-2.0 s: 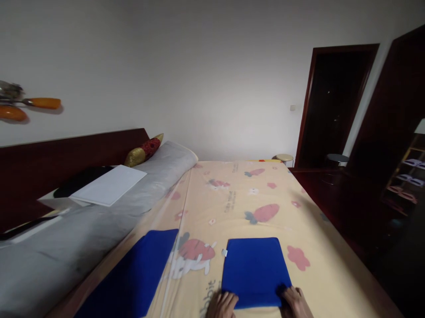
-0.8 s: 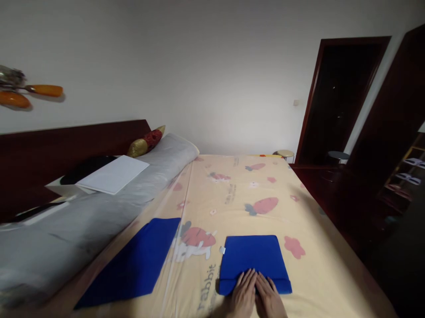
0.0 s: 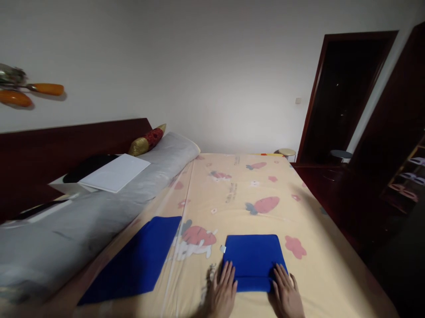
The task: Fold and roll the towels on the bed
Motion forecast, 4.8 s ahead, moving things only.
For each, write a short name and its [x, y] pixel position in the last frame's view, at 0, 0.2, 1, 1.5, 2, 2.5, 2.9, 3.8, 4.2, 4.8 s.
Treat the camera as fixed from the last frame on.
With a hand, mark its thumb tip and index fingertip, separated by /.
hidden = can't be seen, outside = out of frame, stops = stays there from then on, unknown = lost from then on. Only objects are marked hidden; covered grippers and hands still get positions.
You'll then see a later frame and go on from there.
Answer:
left hand: [235, 283]/[238, 266] [245, 283]/[249, 267] [249, 268]/[251, 253] [244, 259]/[247, 244] [236, 252]/[237, 238] [225, 296]/[237, 280] [230, 273]/[237, 265] [249, 264]/[252, 250] [243, 257]/[240, 242] [237, 273]/[243, 259]
right hand: [271, 285]/[270, 269] [263, 280]/[261, 267] [257, 266]/[254, 254] [256, 258]/[254, 247] [269, 251]/[270, 242] [281, 292]/[277, 281] [280, 273]/[276, 269] [256, 263]/[252, 250] [265, 254]/[268, 243] [272, 266]/[269, 252]

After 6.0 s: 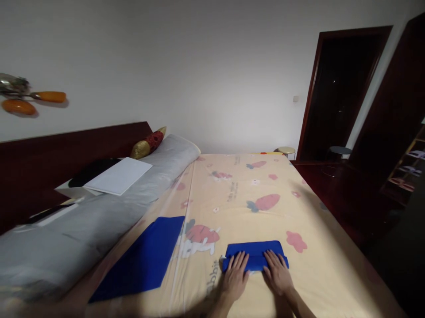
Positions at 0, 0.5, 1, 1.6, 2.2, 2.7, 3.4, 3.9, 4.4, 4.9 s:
blue towel: [256, 256] [255, 256] [255, 255] [254, 255] [253, 258] [252, 255] [250, 253] [265, 255] [273, 281] [349, 283]
left hand: [246, 272]/[249, 255] [251, 268]/[253, 254] [248, 258]/[248, 248] [225, 271]/[233, 256] [229, 261]/[234, 253] [238, 265]/[241, 246] [227, 257]/[233, 249] [252, 280]/[251, 263] [271, 298]/[271, 277] [277, 316]/[275, 283]
right hand: [266, 269]/[264, 254] [264, 267]/[262, 255] [262, 258]/[261, 249] [280, 264]/[275, 253] [278, 262]/[272, 253] [264, 261]/[262, 244] [273, 260]/[266, 246] [271, 244]/[267, 235] [273, 277]/[269, 267] [351, 263]/[338, 251]

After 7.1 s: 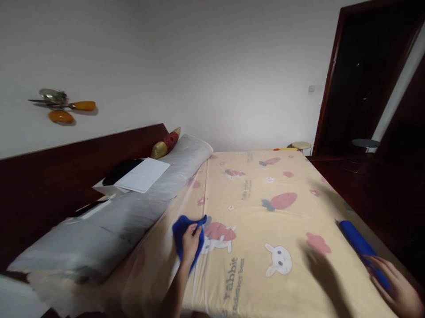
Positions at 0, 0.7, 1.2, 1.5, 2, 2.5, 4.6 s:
blue towel: [364, 252] [382, 269] stops
blue towel: [186, 242] [308, 303] [279, 276] [324, 305] [279, 281] [302, 294] hidden
left hand: [200, 227]/[201, 226] [272, 242]/[270, 251] [278, 243]/[277, 255] [267, 233]/[271, 235] [269, 238]/[266, 243] [243, 261]/[249, 259] unknown
right hand: [362, 271]/[353, 254] [292, 259]/[285, 254] [290, 260]/[289, 254] [292, 256]/[294, 258] [302, 248]/[297, 252] [326, 284]/[323, 273] unknown

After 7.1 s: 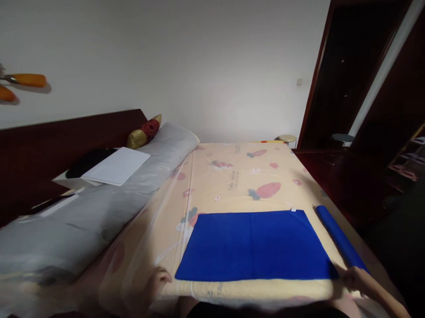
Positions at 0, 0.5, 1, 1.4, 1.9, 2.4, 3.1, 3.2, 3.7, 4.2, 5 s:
left hand: [168, 278]/[169, 283] [250, 251]/[254, 236] [250, 254]/[250, 239] [194, 265]/[191, 252] [248, 249]/[248, 234] [248, 229]/[249, 219] [206, 223]/[202, 214] [204, 222]/[200, 214] [249, 231]/[250, 220] [208, 244]/[206, 232] [215, 257]/[213, 245]
right hand: [347, 281]/[344, 284] [260, 251]/[256, 238] [259, 253]/[259, 240] [312, 261]/[314, 247] [254, 249]/[254, 237] [248, 230]/[247, 220] [291, 222]/[291, 211] [291, 221]/[291, 211] [249, 231]/[246, 222] [302, 247]/[303, 234] [289, 253]/[293, 240]

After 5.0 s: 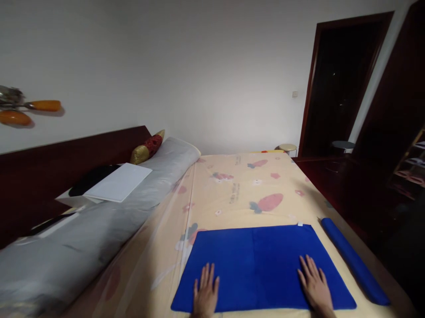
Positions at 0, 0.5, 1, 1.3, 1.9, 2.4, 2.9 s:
left hand: [217, 280]/[214, 265] [235, 277]/[237, 259] [252, 285]/[253, 266] [254, 285]/[253, 264] [204, 284]/[203, 266] [222, 271]/[221, 257] [241, 247]/[242, 236]
right hand: [296, 274]/[300, 258] [275, 274]/[273, 258] [278, 277]/[278, 261] [320, 289]/[320, 268] [312, 282]/[314, 265] [290, 267]/[292, 252] [267, 247]/[265, 235]

